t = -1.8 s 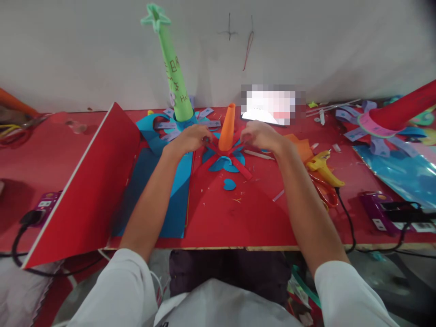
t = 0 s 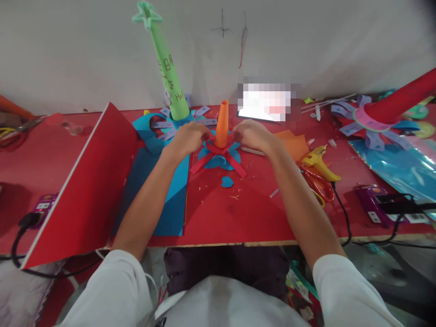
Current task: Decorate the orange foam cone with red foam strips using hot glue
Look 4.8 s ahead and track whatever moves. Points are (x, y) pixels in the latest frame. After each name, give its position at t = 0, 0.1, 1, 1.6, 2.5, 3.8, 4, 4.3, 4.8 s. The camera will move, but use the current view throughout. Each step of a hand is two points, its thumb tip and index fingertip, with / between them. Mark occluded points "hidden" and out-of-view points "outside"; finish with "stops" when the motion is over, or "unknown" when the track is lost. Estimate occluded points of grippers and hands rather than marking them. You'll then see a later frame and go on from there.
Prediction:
long red foam strip: (221, 151) (223, 147) (257, 202) (239, 198) (250, 192) (242, 193) stops
white pen: (253, 151) (253, 151) (253, 151) (253, 151) (256, 153) (246, 196) (247, 194) stops
right hand: (239, 140)/(233, 141) (243, 141)/(239, 144) (297, 190)/(295, 194) (261, 186)/(258, 189) (267, 162)/(262, 162) (233, 194)/(229, 196) (234, 194)/(229, 194) (235, 194)/(236, 195) (233, 194)/(234, 195)

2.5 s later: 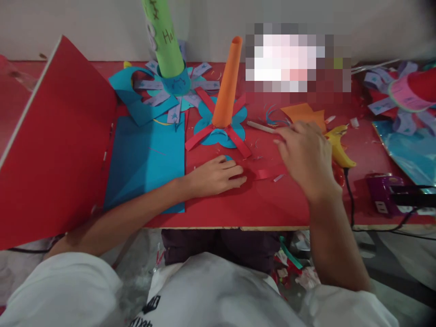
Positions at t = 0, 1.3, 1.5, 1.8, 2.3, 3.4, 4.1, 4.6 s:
white pen: (264, 128) (244, 176) (245, 173) stops
left hand: (234, 180)/(245, 182) (216, 191)/(221, 183) stops
right hand: (276, 140)/(270, 139) (233, 176)/(227, 178) (233, 176)/(227, 175) (234, 175)/(235, 176) (231, 176)/(233, 177) (230, 177)/(231, 178) (230, 178)/(233, 179) (233, 176)/(235, 178)

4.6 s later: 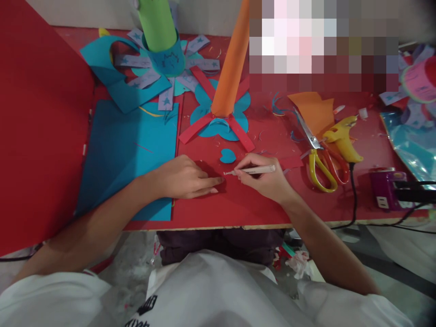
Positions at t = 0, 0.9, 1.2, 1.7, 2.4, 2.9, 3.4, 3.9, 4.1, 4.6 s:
white pen: (251, 170) (255, 168) (255, 169) (257, 168) (258, 166) (256, 169) (258, 168) (258, 169) (258, 168) (261, 167)
left hand: (215, 189)/(221, 181) (215, 189)/(221, 181) (215, 189)/(221, 181) (215, 189)/(220, 181) (226, 192)/(228, 179) (224, 191)/(226, 180) stops
right hand: (235, 172)/(237, 175) (239, 170)/(242, 174) (238, 170)/(242, 175) (240, 168)/(245, 173) (241, 166)/(244, 170) (238, 171)/(242, 174) (241, 169)/(247, 173) stops

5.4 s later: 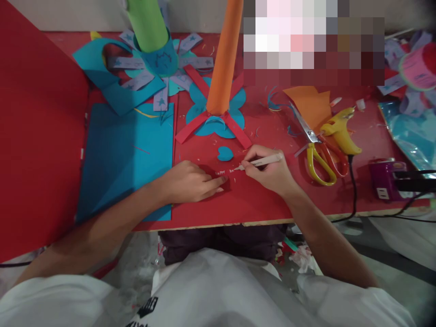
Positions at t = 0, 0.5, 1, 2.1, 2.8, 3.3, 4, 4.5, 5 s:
right hand: (241, 164)/(247, 169) (243, 162)/(249, 167) (243, 163)/(249, 168) (243, 159)/(247, 164) (241, 163)/(246, 169) (243, 162)/(248, 168) (246, 161)/(251, 167) (248, 160)/(253, 166) (250, 160)/(256, 166)

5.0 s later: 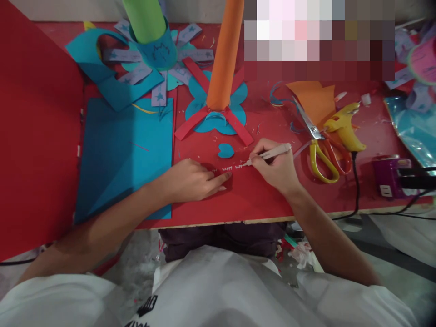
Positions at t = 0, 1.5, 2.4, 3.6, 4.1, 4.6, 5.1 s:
long red foam strip: (230, 168) (217, 169) stops
white pen: (267, 155) (260, 161) (259, 160) (263, 160) (264, 159) (267, 157) (270, 156)
right hand: (251, 157)/(257, 163) (242, 162)/(248, 165) (241, 162)/(249, 166) (243, 161)/(251, 166) (245, 160)/(252, 165) (247, 159)/(255, 164) (248, 158)/(257, 163)

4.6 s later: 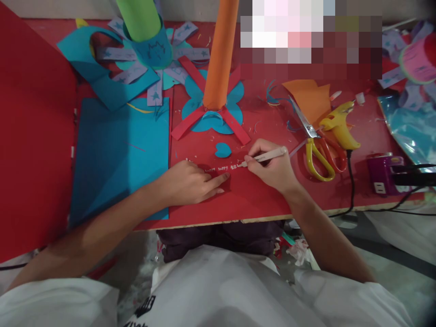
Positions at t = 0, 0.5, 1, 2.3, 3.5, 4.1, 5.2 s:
long red foam strip: (215, 169) (215, 169) (214, 169) (213, 169) (205, 170) stops
white pen: (264, 156) (266, 155) (266, 155) (266, 154) (260, 158) (257, 160) (256, 161)
right hand: (244, 158)/(252, 163) (245, 157)/(253, 162) (248, 156)/(255, 162) (250, 155)/(257, 161) (241, 158)/(248, 162) (239, 160)/(245, 164) (236, 162)/(243, 165)

